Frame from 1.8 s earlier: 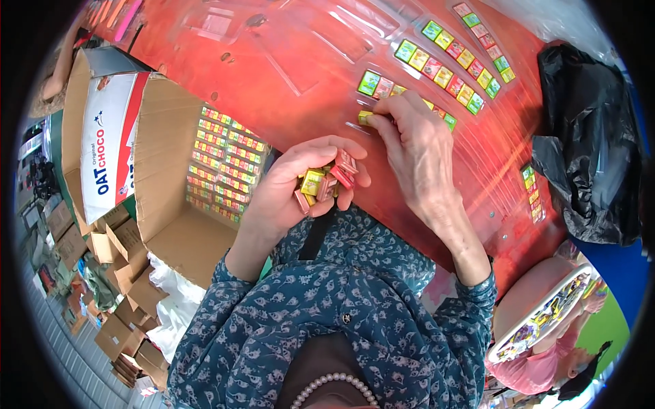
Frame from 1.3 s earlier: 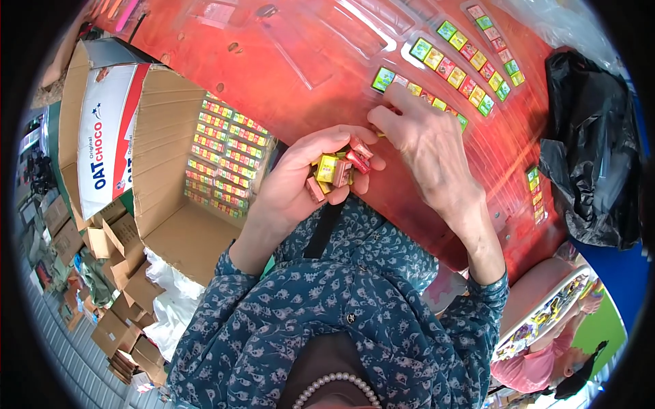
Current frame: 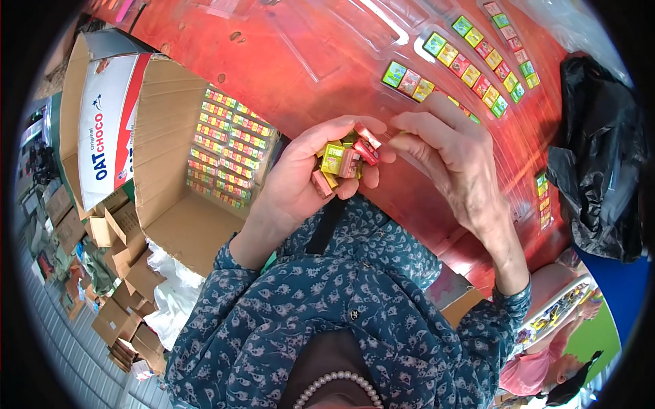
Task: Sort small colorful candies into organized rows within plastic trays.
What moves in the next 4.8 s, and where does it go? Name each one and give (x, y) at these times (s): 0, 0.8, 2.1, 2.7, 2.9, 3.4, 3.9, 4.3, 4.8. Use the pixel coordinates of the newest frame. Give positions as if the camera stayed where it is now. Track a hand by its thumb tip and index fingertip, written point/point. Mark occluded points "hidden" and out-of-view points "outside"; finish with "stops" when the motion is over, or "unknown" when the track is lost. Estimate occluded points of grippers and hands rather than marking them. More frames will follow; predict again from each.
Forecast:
handful of yellow and red candies: (342, 163) (345, 168) (339, 167) (346, 178) (348, 172) (343, 166) (346, 163) (349, 158) (368, 189)
red wrapped candy: (366, 152) (416, 140) (420, 134) stops
pinkish-red wrapped candy: (367, 136) (370, 139) (368, 137) (399, 141) (409, 143) (406, 137) (445, 153) (445, 148) (456, 154)
yellow wrapped candy: hidden hidden hidden hidden hidden hidden hidden (366, 133) (429, 149)
left hand: (342, 119)/(379, 127) (344, 122)/(376, 131) (338, 122)/(370, 130) (359, 136)/(387, 148) (359, 129)/(391, 141) (352, 124)/(385, 128) (362, 119)/(394, 120) (360, 105)/(403, 133) (392, 130)/(414, 171)
right hand: (398, 148)/(401, 135) (429, 158)/(434, 142) (419, 158)/(429, 157) (406, 157)/(407, 143) (448, 150)/(451, 143) (411, 153)/(419, 130) (442, 164)/(455, 144) (439, 157)/(436, 137) (430, 154)/(441, 143)

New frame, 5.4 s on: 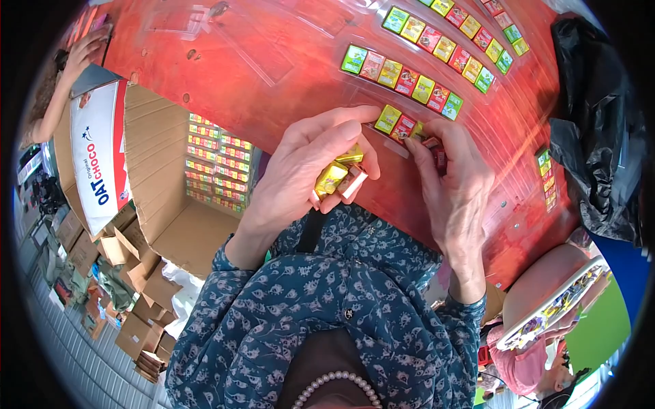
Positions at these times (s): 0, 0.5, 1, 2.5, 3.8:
handful of yellow and red candies: (339, 177) (329, 175) (322, 168) (343, 181) (346, 183)
pinkish-red wrapped candy: (432, 144) (439, 148) (449, 157) (417, 147) (414, 144)
yellow wrapped candy: (418, 132) (400, 133) stops
pink wrapped candy: (440, 161) (462, 158) (475, 165) (456, 164) hidden
left hand: (352, 117)/(377, 113) (338, 118)/(371, 114) (319, 110)/(368, 121) (359, 137)/(389, 147) (365, 136)/(395, 141)
right hand: (419, 142)/(432, 134) (433, 153)/(433, 134) (453, 163)/(451, 144) (440, 168)/(443, 150) (433, 169)/(428, 152)

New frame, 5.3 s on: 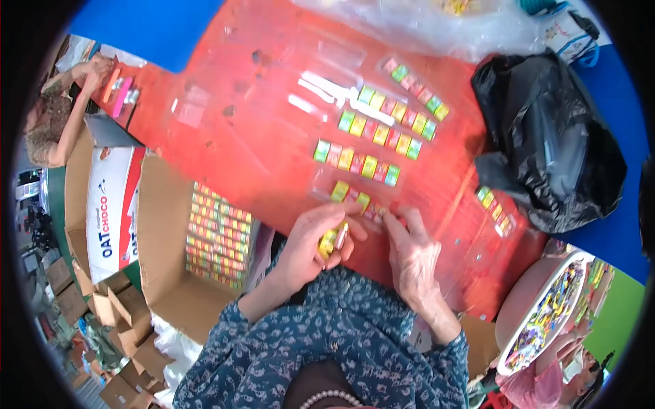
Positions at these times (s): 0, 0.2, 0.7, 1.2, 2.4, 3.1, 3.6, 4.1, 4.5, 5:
handful of yellow and red candies: (332, 240) (325, 244) (323, 242) (315, 239) (309, 241) (287, 205) (277, 173) (285, 164) (283, 181) (292, 182)
pink wrapped candy: (381, 215) (379, 211) (364, 206) stops
left hand: (337, 213)/(359, 210) (330, 211)/(354, 211) (330, 211)/(355, 214) (318, 203)/(348, 213) (302, 210)/(333, 209) (295, 172)/(312, 186) (278, 146)/(292, 152) (284, 140)/(303, 148) (283, 150)/(303, 163) (291, 152)/(308, 165)
right hand: (394, 239)/(388, 217) (398, 238)/(391, 216) (386, 228)/(383, 218) (401, 218)/(393, 200) (342, 261)/(338, 244) (447, 13)/(446, 10) outside outside outside outside

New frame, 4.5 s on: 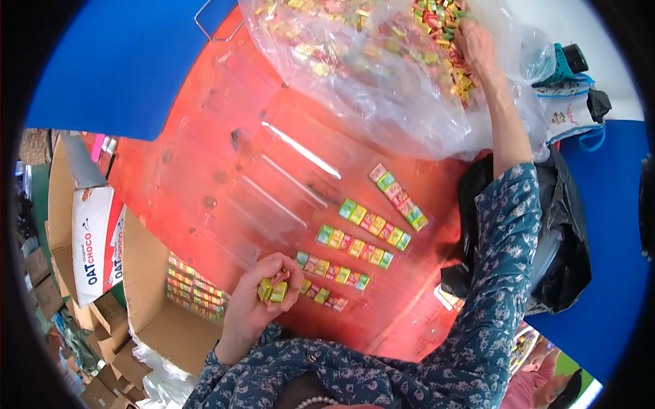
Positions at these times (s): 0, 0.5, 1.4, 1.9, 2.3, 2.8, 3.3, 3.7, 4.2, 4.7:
handful of yellow and red candies: (272, 289) (280, 289) (281, 318) (291, 323) (291, 324) (292, 324) (299, 322) (299, 320) (299, 321) (306, 324)
green wrapped candy: hidden hidden (427, 186) (351, 318) (346, 317) stops
green wrapped candy: hidden hidden hidden hidden (364, 309) (392, 304) hidden hidden hidden (380, 309)
left hand: (271, 257)/(289, 273) (279, 259)/(293, 274) (283, 289)/(297, 300) (295, 302)/(312, 302) (295, 303)/(311, 300) (295, 303)/(311, 300) (305, 299)/(318, 294) (307, 298)/(319, 295) (307, 301)/(319, 295) (313, 302)/(326, 297)
right hand: (456, 32)/(464, 34) (447, 33)/(448, 25) (450, 165)/(442, 159) (358, 312)/(355, 302) (356, 312)/(353, 304) (384, 305)/(391, 293) (334, 298)/(339, 288) (333, 298)/(337, 290) (363, 300)/(369, 294) (379, 316)/(388, 302)

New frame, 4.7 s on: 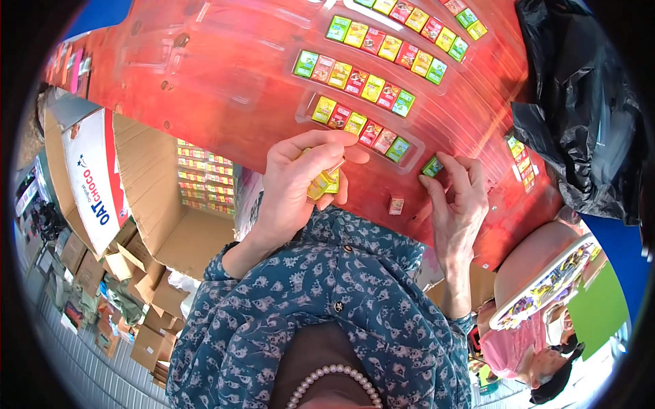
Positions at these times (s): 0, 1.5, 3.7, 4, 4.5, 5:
handful of yellow and red candies: (323, 182) (282, 173) (290, 168) (295, 166) (308, 177) (216, 86)
green wrapped candy: (433, 167) (318, 109) (305, 104) stops
left hand: (333, 144)/(354, 139) (288, 139)/(308, 121) (303, 140)/(316, 111) (311, 142)/(319, 113) (318, 141)/(343, 131) (200, 46)/(254, 33)
right hand: (431, 178)/(443, 156) (332, 129)/(341, 106) (427, 156)/(434, 152) (408, 177)/(423, 167) (417, 200)/(423, 184) outside

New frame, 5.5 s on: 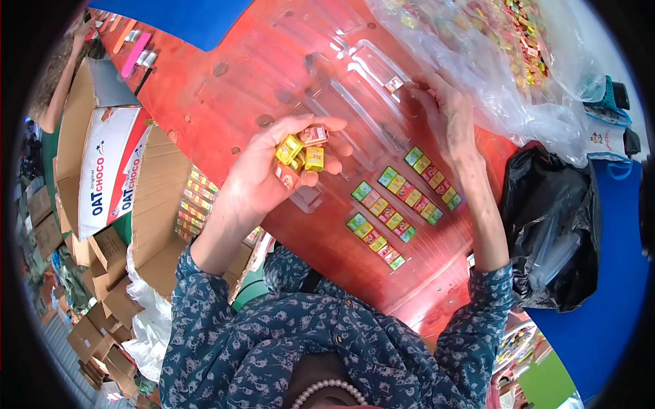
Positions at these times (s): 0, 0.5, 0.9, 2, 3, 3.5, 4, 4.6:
handful of yellow and red candies: (300, 154) (315, 138) (315, 133) (313, 128) (341, 79) (339, 78) (339, 83) (353, 88)
red wrapped candy: hidden (420, 103) (399, 95) (388, 92) (395, 94) (388, 96) (391, 92) hidden
yellow wrapped candy: (314, 157) (332, 145) (332, 138) (329, 133) (353, 81) (351, 80) (351, 85) (379, 86)
left hand: (302, 111)/(342, 124) (314, 94)/(359, 113) (317, 89)/(356, 106) (317, 86)/(353, 100) (356, 48)/(371, 60) (358, 49)/(371, 61) (356, 50)/(374, 68) (377, 56)/(389, 67)
right hand: (417, 92)/(417, 85) (425, 90)/(415, 79) (407, 94)/(411, 84) (399, 98)/(399, 85) (402, 105)/(393, 87) (402, 104)/(400, 98) (404, 100)/(402, 91) (394, 89)/(393, 79)

